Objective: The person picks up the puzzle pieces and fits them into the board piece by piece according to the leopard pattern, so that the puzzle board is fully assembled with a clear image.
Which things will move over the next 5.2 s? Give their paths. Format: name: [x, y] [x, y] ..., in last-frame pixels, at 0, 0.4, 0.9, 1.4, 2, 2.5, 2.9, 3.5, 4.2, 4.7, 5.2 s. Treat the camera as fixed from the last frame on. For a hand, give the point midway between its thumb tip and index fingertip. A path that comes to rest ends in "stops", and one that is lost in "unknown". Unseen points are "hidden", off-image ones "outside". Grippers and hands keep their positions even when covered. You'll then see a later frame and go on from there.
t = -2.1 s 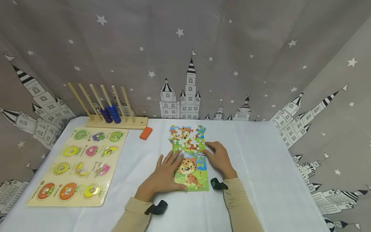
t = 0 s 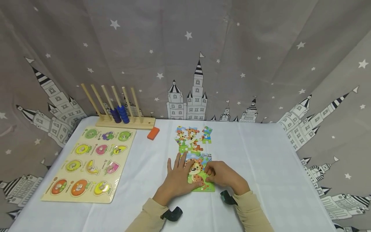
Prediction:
blue and green pond jigsaw piece: [206, 139] [206, 139] [206, 138] [207, 145] [205, 169] stops
sky and tree corner jigsaw piece: [208, 130] [208, 130] [208, 130] [208, 130] [208, 130] [208, 130] [208, 130] [207, 130] [209, 133] [204, 156] [205, 157]
right hand: [198, 177] [201, 156] [200, 138] [203, 144] [198, 170] [199, 171] [200, 171] [203, 132] [202, 132] [197, 158] [197, 159]

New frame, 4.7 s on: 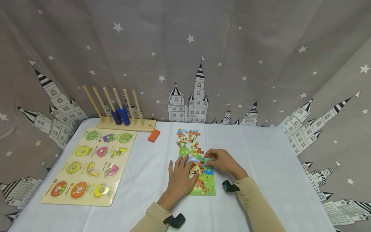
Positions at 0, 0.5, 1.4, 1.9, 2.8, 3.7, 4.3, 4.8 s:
leopard body and paws jigsaw piece: [198, 151] [198, 151] [198, 151] [197, 150] [195, 175] [196, 185] stops
left hand: [190, 169] [190, 169] [190, 169] [183, 177] [182, 169] unknown
right hand: [197, 161] [198, 162] [198, 163] [194, 150] [191, 171] [190, 183] [191, 181] [187, 144]

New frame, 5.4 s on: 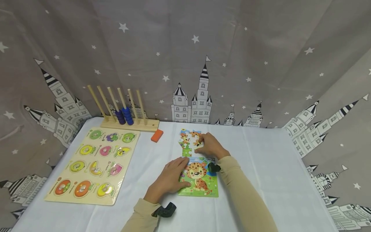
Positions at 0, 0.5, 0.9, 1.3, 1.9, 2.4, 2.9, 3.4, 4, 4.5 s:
leopard face jigsaw piece: [198, 144] [198, 144] [201, 148] [199, 169] [198, 171] stops
right hand: [190, 147] [189, 146] [192, 146] [194, 167] [189, 170] [190, 171] [190, 171] [192, 170] [192, 134] [194, 135]

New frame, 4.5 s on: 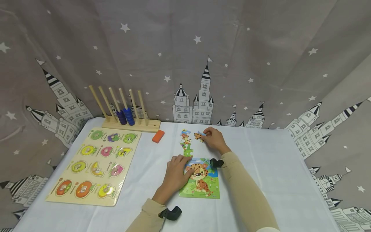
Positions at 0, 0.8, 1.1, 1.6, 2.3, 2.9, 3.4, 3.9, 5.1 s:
leopard forehead and sky jigsaw piece: [200, 136] [198, 164] stops
green grass corner jigsaw piece: [188, 152] [188, 152] [188, 152] [188, 152] [188, 152] [188, 152] [188, 152] [188, 153] [191, 161]
left hand: [186, 163] [188, 164] [188, 164] [187, 164] [181, 176] [179, 176] unknown
right hand: [195, 135] [193, 163] [193, 162] [193, 163] [193, 164] [189, 155] [181, 149] [180, 148] [183, 155]

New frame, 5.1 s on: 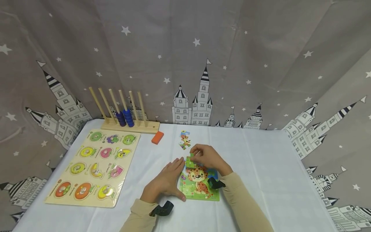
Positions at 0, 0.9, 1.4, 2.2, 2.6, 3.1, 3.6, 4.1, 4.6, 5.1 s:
green grass corner jigsaw piece: [191, 162] [188, 187] [187, 189] [187, 193] stops
leopard ear and sun jigsaw piece: [185, 136] [185, 136] [185, 136] [185, 136] [185, 135] [186, 136] [189, 138] [191, 164] stops
right hand: [183, 156] [181, 184] [181, 184] [185, 145] [180, 134] [178, 134] [183, 136] [184, 159] [183, 163] [183, 163]

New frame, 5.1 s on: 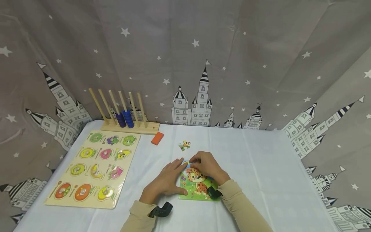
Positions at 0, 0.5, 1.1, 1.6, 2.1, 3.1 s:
flowers and leopard cheek jigsaw piece: [184, 145] [184, 145] [184, 145] [185, 145] [187, 145] [190, 174]
right hand: [183, 164] [183, 164] [182, 145] [179, 142] [180, 144] [188, 169]

